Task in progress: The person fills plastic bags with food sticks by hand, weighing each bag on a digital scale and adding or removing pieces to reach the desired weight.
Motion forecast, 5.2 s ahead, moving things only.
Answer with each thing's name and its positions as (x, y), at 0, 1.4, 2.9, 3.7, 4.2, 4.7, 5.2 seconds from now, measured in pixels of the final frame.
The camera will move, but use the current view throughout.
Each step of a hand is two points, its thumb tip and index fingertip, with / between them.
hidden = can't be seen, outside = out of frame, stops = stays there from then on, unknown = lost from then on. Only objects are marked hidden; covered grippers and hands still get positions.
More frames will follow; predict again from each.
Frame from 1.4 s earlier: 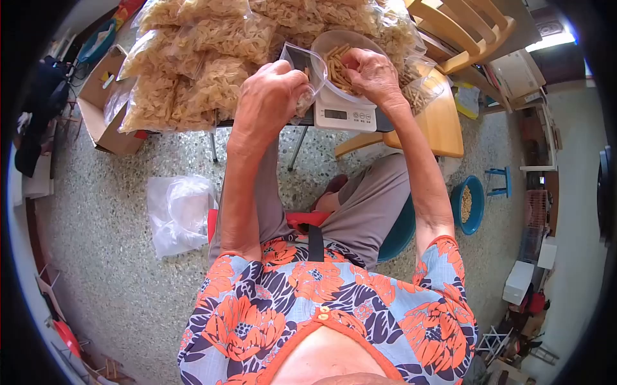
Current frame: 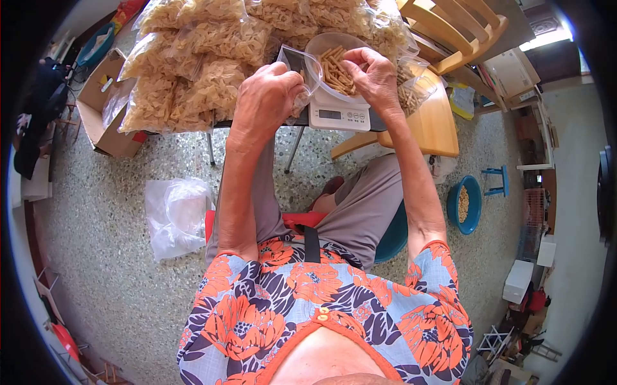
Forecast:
right hand: (345, 61)/(347, 57) (352, 55)/(345, 59) (340, 59)/(344, 57) (321, 56)/(318, 59) (339, 66)/(341, 66) (328, 75)/(337, 75) (331, 67)/(333, 67)

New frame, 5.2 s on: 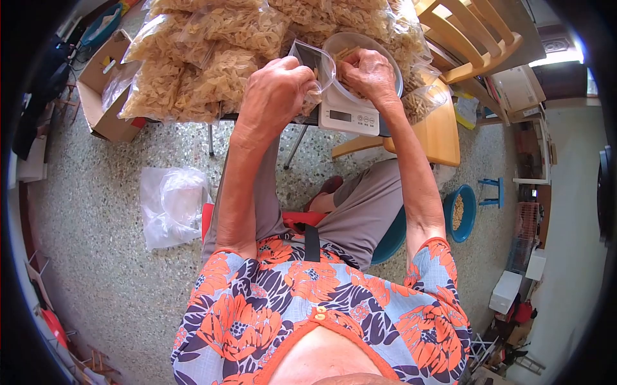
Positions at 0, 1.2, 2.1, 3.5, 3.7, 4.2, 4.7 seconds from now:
tan food stick: hidden hidden hidden hidden hidden (354, 48) (317, 58)
right hand: (345, 67)/(347, 67) (359, 43)/(361, 54) (353, 51)/(351, 57) (338, 61)/(344, 69) (337, 60)/(344, 69) (359, 42)/(355, 44) (333, 46)/(330, 50)

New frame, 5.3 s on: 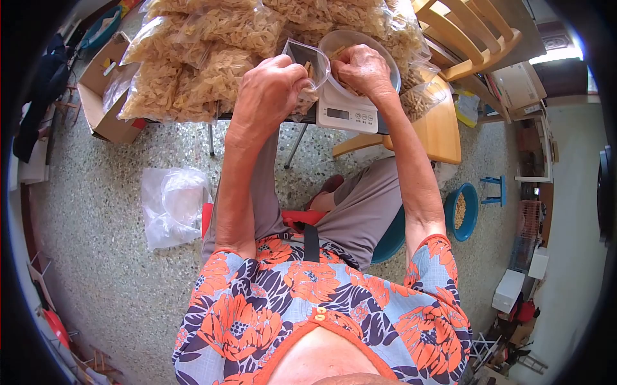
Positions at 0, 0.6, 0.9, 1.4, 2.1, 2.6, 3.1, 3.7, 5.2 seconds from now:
right hand: (336, 64)/(341, 64) (338, 69)/(345, 71) (341, 60)/(346, 68) (355, 43)/(355, 50) (335, 61)/(340, 65) (327, 62)/(341, 73) (344, 52)/(347, 61) (335, 45)/(334, 55) (339, 67)/(340, 61)

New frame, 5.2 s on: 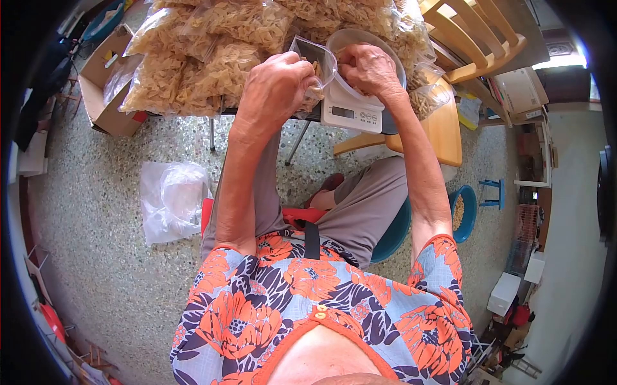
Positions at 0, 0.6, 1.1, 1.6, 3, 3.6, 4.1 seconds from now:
right hand: (345, 66)/(346, 60) (368, 43)/(363, 48) (347, 48)/(347, 48) (353, 71)/(355, 69) (338, 44)/(335, 50) (374, 72)/(372, 68) (375, 75)/(367, 73)

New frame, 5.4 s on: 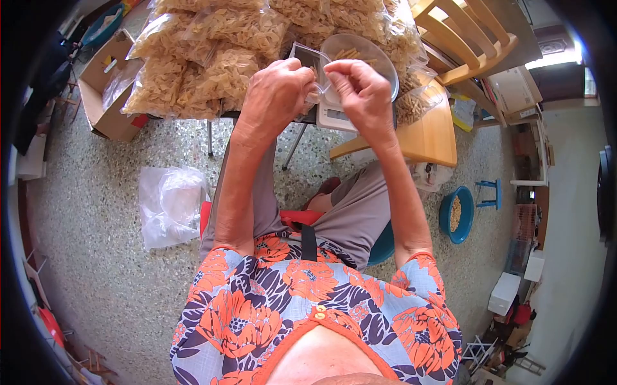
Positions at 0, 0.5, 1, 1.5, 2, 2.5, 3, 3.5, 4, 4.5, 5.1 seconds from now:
clear zip bag of food sticks: (312, 75) (313, 82) (316, 88) (312, 93) (327, 98) (394, 153) (428, 139) (416, 114) (409, 112) (401, 115) (411, 110)
left hand: (314, 87)/(308, 83) (310, 99)/(310, 92) (299, 101)/(315, 92) (288, 84)/(294, 77) (305, 97)/(308, 86) (377, 138)/(384, 132) (435, 116)/(436, 116) (424, 89)/(426, 89) (416, 93)/(424, 92) (413, 100)/(415, 98) (424, 94)/(423, 91)
right hand: (330, 74)/(329, 69) (320, 109)/(321, 93) (321, 119)/(317, 110) (320, 118)/(319, 111) (334, 116)/(338, 111) (396, 160)/(405, 157) (444, 135)/(448, 134) (433, 110)/(436, 109) (419, 118)/(422, 108) (414, 125)/(414, 120) (416, 114)/(422, 112)

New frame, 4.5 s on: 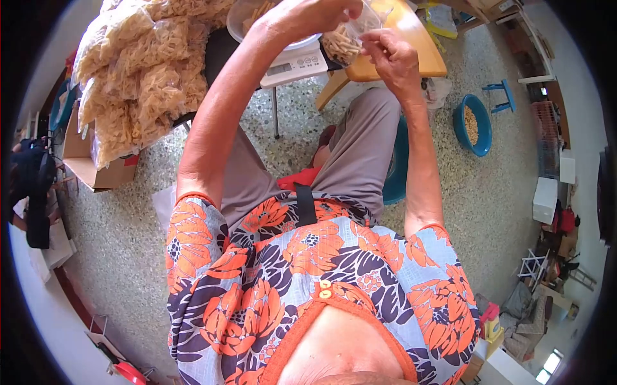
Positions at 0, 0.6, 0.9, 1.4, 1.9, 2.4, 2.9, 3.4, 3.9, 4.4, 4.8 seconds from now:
clear zip bag of food sticks: (345, 38) (354, 30) (363, 25) (357, 27) (351, 18) (346, 17) (344, 16) (344, 15) (347, 11) (344, 14) (343, 13)
tan food stick: hidden hidden hidden hidden hidden hidden hidden outside (346, 3) (352, 12) (350, 12)
left hand: (349, 18)/(350, 15) (359, 7)/(357, 5) outside (353, 3)/outside outside (285, 18)/(282, 13) (282, 31)/(274, 28) outside outside (297, 27)/(288, 23) (297, 26)/(290, 25)
right hand: (367, 43)/(364, 38) (363, 31)/(369, 26) (367, 23)/(371, 19) (365, 20)/(368, 17) (356, 11)/(361, 9) (348, 14)/(356, 13) (341, 15)/(348, 13) (338, 17)/(345, 12) stops

